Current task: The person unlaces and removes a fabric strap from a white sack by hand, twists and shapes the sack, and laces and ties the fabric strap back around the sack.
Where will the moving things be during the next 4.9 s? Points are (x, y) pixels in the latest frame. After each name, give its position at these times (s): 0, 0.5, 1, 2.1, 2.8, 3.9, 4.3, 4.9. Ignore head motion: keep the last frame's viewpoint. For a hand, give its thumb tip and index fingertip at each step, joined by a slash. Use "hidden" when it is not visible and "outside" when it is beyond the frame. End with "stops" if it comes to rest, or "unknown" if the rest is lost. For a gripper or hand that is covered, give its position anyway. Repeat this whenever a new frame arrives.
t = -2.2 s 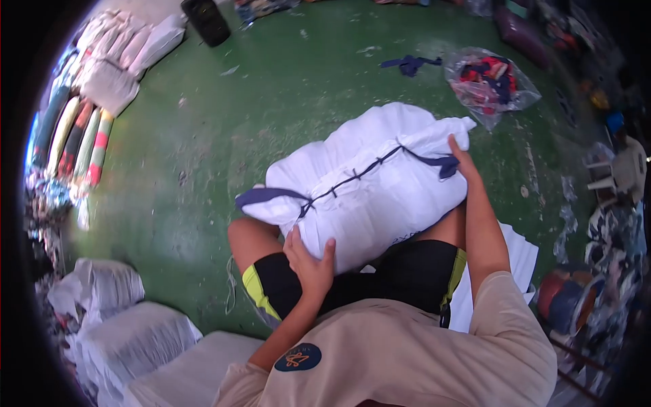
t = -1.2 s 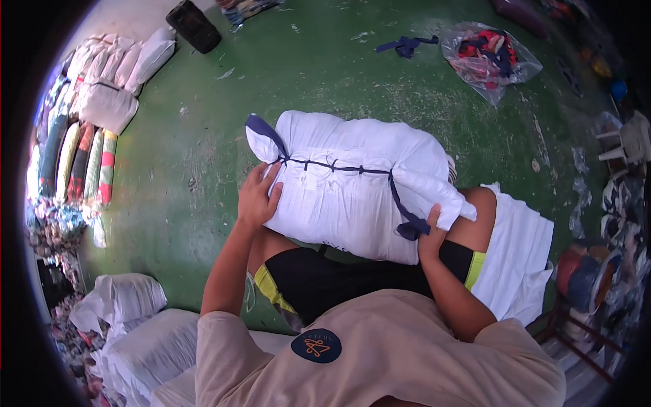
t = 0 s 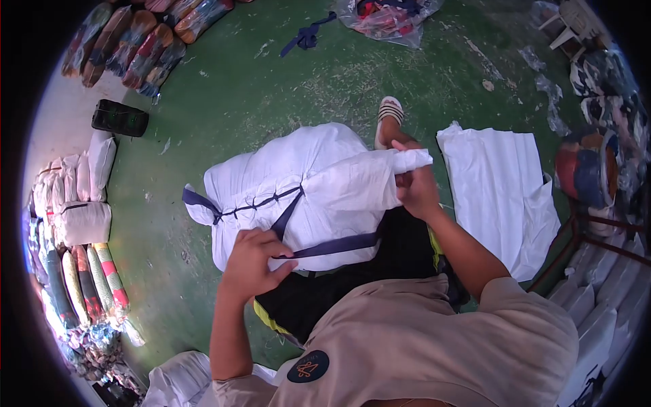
stuffed white sack: (303, 198) (311, 202) (301, 195) (298, 198) (303, 191) (328, 178) (319, 168) (318, 159)
navy fabric strap: (287, 216) (326, 223) (269, 217) (267, 245) (326, 174) stops
left hand: (293, 264)/(289, 256) (341, 320)/(336, 301) (207, 298)/(225, 288) (165, 298)/(150, 276) (314, 340)/(307, 316) (362, 173)/(354, 158) (382, 189)/(387, 168) (376, 181)/(382, 157)
right hand: (394, 185)/(392, 151) (343, 152)/(336, 120) (389, 182)/(383, 137) (373, 154)/(371, 146) (368, 149)/(371, 137) (341, 213)/(355, 140) (375, 192)/(364, 156) (391, 162)/(379, 151)

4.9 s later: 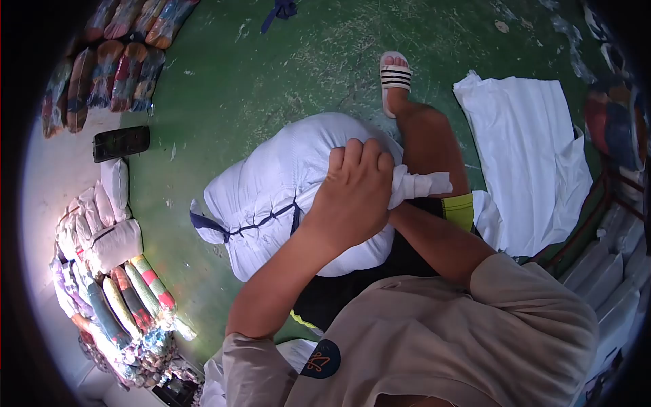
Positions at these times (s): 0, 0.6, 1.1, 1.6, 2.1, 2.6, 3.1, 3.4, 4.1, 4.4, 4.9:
stuffed white sack: (295, 193) (316, 170) (315, 174) (325, 177) (328, 184) (336, 175) (337, 162) (330, 170) (298, 208) (300, 209) (303, 212)
navy fabric strap: (295, 212) (295, 212) (295, 212) (295, 212) (295, 212) (295, 212) (295, 212) (295, 212) (287, 304) (305, 261) (390, 230)
left hand: (377, 195)/(380, 167) (353, 219)/(371, 158) (363, 230)/(361, 173) (378, 206)/(353, 153) (388, 191)/(364, 146) (359, 187)/(348, 139) (365, 187)/(364, 143) (369, 175)/(368, 137) (368, 190)/(353, 179) (370, 188)/(356, 179) (369, 185)/(365, 174)
right hand: (386, 191)/(370, 171) (332, 190)/(336, 184) (334, 194)/(334, 180) (328, 173)/(320, 155) (335, 189)/(325, 170) (335, 199)/(336, 172) (332, 185)/(340, 146) (337, 193)/(338, 148) (304, 312)/(283, 302) (314, 301)/(302, 289) (419, 228)/(429, 226)

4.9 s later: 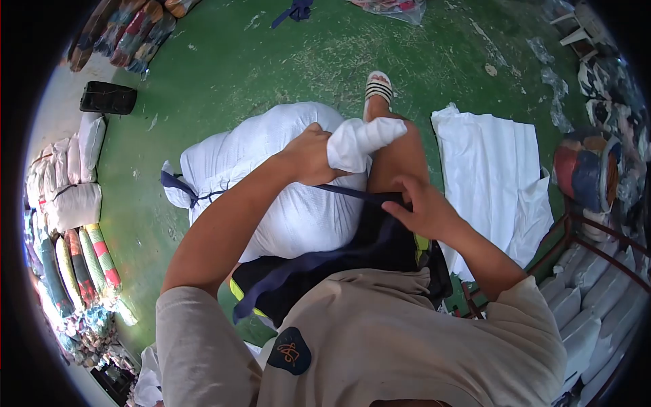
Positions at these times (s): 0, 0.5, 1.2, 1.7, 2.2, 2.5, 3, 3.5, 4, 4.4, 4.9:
stuffed white sack: (277, 181) (281, 170) (261, 168) (259, 178) (260, 177) (264, 174) (271, 173) (276, 164) (268, 168) (263, 181) (319, 204)
navy fabric strap: (361, 195) (373, 185) (360, 120) (370, 110) (339, 96) (355, 147) (348, 119) (287, 98) (245, 148) (236, 176) (282, 165)
left hand: (344, 167)/(341, 158) (335, 170)/(344, 159) (333, 168)/(337, 165) (332, 168)/(335, 165) (332, 168)/(334, 165) (332, 172)/(334, 168) (336, 175)/(340, 168) (334, 174)/(338, 166) (346, 166)/(347, 159) (341, 157)/(333, 153) (358, 150)/(354, 145)
right hand: (386, 204)/(394, 208) (368, 143)/(381, 140) (366, 115)/(372, 107) (383, 77)/(384, 67) (385, 88)/(411, 105) (349, 138)/(357, 160) (352, 84)/(343, 86) (292, 73)/(289, 67) (241, 191)/(239, 209) (203, 288)/(217, 292) (188, 333)/(201, 323)

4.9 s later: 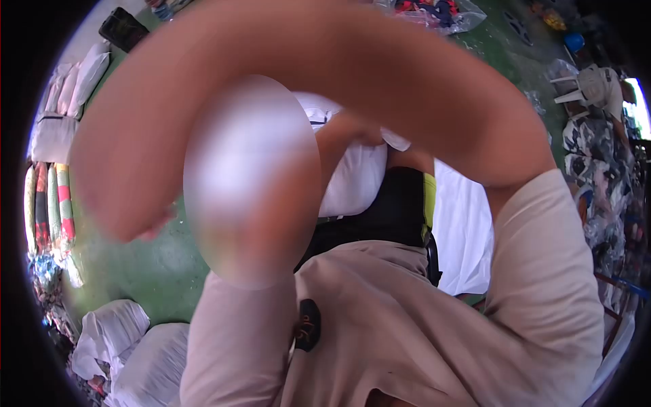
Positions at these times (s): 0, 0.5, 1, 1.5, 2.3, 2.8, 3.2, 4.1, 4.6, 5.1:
stuffed white sack: (341, 168) (306, 132) (314, 126) (315, 130) (315, 138) (331, 143) (337, 131) (282, 126) (269, 138) (296, 131)
navy fabric strap: (317, 122) (273, 214) (324, 168) (347, 172) (347, 158) (361, 154) (344, 140) (358, 112) (305, 90) (330, 169)
left hand: (393, 126)/(387, 123) (377, 140)/(370, 132) (379, 137)/(372, 128) (387, 129)/(376, 119) (388, 106)/(355, 106) (384, 102)/(363, 107) (381, 103)/(372, 110) (381, 134)/(385, 127) (380, 123)/(380, 117) (298, 262)/(308, 239)
right hand: (198, 243)/(213, 240) (288, 188)/(274, 175) (287, 234)/(291, 233) (319, 227)/(320, 227) (365, 204)/(368, 190) (408, 178)/(400, 188) (387, 138)/(393, 148) (341, 81)/(341, 69) (200, 62)/(207, 58) (244, 249)/(251, 247)

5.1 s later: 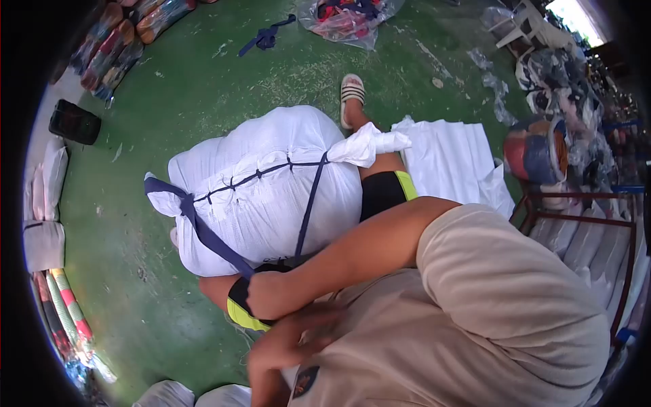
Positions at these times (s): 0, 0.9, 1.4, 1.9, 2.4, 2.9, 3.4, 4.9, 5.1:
stuffed white sack: (267, 190) (276, 175) (272, 169) (279, 179) (271, 182) (279, 181) (267, 188) (248, 194) (249, 192)
navy fabric strap: (310, 203) (300, 201) (286, 230) (381, 171) (432, 182) (390, 172) (328, 139) (258, 139) (256, 144)
left hand: (314, 309)/(315, 286) (347, 138)/(328, 140) (341, 130)/(323, 135) (347, 127)/(332, 139) (341, 119)/(320, 131) (329, 121)/(329, 127) (362, 160)/(358, 143) (338, 168)/(333, 145) (336, 178)/(332, 154)
right hand: (260, 308)/(265, 303) (260, 300)/(261, 300) (235, 313)/(239, 314) (417, 221)/(427, 230) (463, 196)/(463, 224) (445, 152)/(448, 170) (331, 55)/(330, 64) (272, 147)/(280, 139) (271, 143)/(277, 140)

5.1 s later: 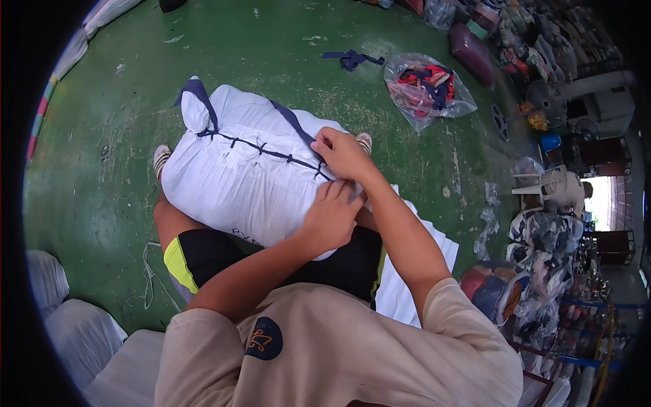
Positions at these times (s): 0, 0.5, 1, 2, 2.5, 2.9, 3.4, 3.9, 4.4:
stuffed white sack: (256, 168) (267, 176) stops
navy fabric strap: (307, 138) (321, 165) (312, 188) (340, 172) (342, 174) (340, 179) (342, 175) (347, 169) (349, 180)
left hand: (349, 211)/(359, 191) (310, 153)/(311, 144) (291, 183)/(289, 183) (335, 182)/(337, 183) (334, 180)/(335, 181) (330, 180)/(331, 178) (333, 180)/(341, 174) (344, 182)/(353, 180) (343, 183)/(355, 184)
right hand: (320, 147)/(324, 149) (324, 158)/(323, 159) (342, 184)/(344, 179) (345, 170)/(344, 168) stops

